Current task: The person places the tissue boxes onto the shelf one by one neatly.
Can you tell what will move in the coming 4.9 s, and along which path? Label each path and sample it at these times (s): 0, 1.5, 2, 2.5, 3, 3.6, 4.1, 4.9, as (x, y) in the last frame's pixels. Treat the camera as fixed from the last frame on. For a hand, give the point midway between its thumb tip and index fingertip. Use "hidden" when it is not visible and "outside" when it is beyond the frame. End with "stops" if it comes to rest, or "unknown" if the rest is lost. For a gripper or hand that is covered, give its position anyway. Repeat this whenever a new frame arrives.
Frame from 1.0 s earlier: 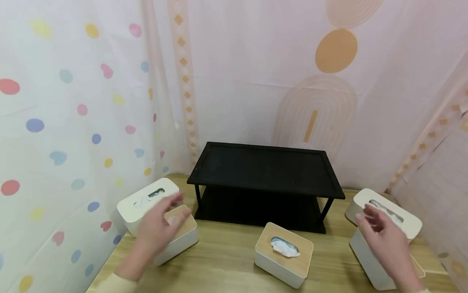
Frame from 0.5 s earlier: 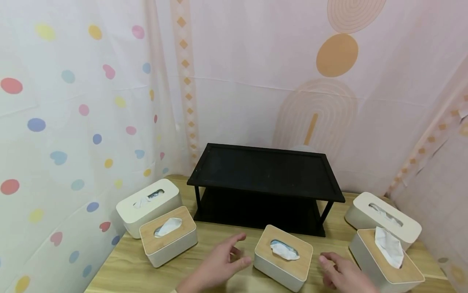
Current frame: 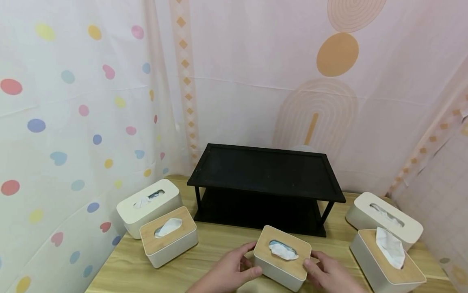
white tissue box with wooden lid: (282, 257) (253, 241) (251, 240) (249, 238) (248, 225) (247, 215) (246, 212) (240, 206)
left hand: (249, 253) (222, 236) (218, 235) (217, 234) (217, 220) (219, 214) (228, 229) (226, 222)
right hand: (295, 254) (266, 237) (264, 236) (261, 234) (258, 222) (253, 220) (252, 219) (248, 214)

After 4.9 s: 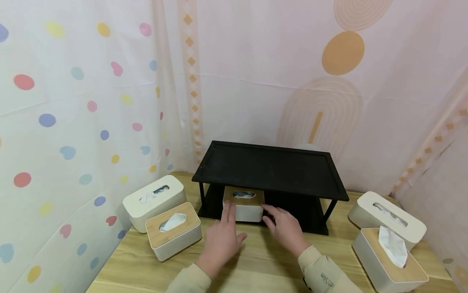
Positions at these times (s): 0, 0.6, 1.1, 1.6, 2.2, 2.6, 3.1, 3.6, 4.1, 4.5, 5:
white tissue box with wooden lid: (244, 203) (238, 201) (235, 201) (230, 200) (225, 199) stops
white tissue box with wooden lid: (173, 230) (173, 230) (173, 230) (173, 230) (173, 230) (173, 230) (173, 230) (174, 230) (186, 230) (212, 236) (246, 240)
left hand: (229, 218) (225, 213) (223, 208) (219, 207) (214, 206) (214, 208) (201, 213) (142, 227) (157, 227) (181, 228) (214, 236)
right hand: (251, 211) (245, 207) (238, 202) (234, 203) (228, 204) (228, 206) (225, 209) (214, 223) (213, 226) (223, 230) (259, 237)

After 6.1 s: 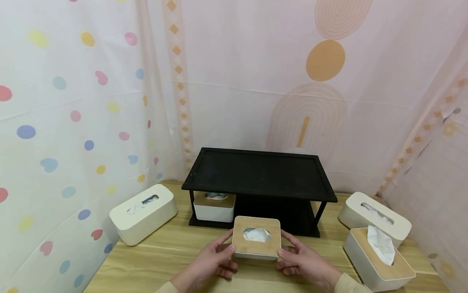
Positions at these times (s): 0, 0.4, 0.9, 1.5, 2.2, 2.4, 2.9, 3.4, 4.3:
white tissue box with wooden lid: (257, 238) (257, 229) (257, 227) (257, 215) (255, 209) stops
left hand: (224, 235) (227, 229) (228, 233) (230, 217) (228, 207) (229, 207) (228, 207) (229, 208) (229, 213)
right hand: (269, 238) (268, 229) (264, 237) (261, 221) (259, 211) (259, 211) (259, 211) (259, 212) (261, 217)

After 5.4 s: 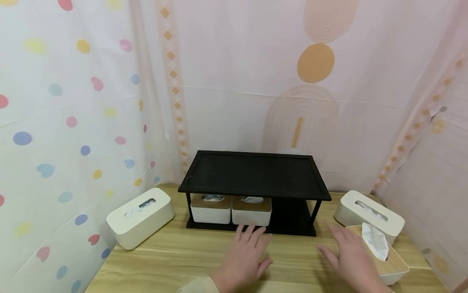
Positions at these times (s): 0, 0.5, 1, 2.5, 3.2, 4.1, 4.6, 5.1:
white tissue box with wooden lid: (375, 253) (375, 253) (373, 254) (308, 252) (312, 248) (310, 247) (305, 243) (299, 237)
left hand: (260, 244) (275, 262) (277, 266) (277, 263) (277, 245) (276, 245) (271, 243) (267, 238)
right hand: (311, 232) (367, 235) (361, 244) (306, 244) (318, 245) (321, 246) (317, 244) (309, 238)

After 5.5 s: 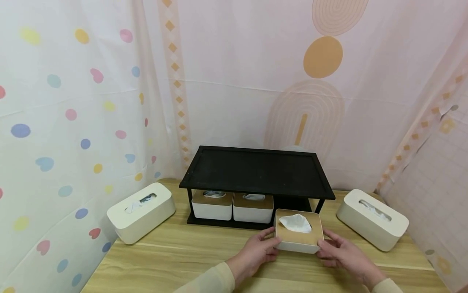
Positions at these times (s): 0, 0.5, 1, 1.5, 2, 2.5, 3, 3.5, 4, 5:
white tissue box with wooden lid: (298, 230) (298, 226) (297, 219) (297, 219) (297, 218) (297, 218) (297, 217) (296, 216) stops
right hand: (308, 234) (304, 230) (305, 226) (305, 228) (306, 229) (303, 227) (305, 230) (305, 230) (304, 229) (299, 227)

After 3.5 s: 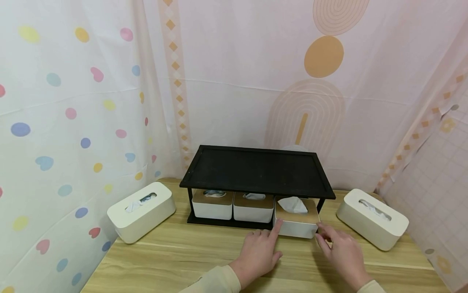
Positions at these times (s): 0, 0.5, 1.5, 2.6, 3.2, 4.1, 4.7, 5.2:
left hand: (270, 235) (269, 233) (273, 227) (274, 222) (274, 222) (248, 235) (176, 216) (135, 204)
right hand: (305, 229) (304, 228) (299, 226) (297, 222) (296, 221) (291, 231) (266, 238) (238, 246)

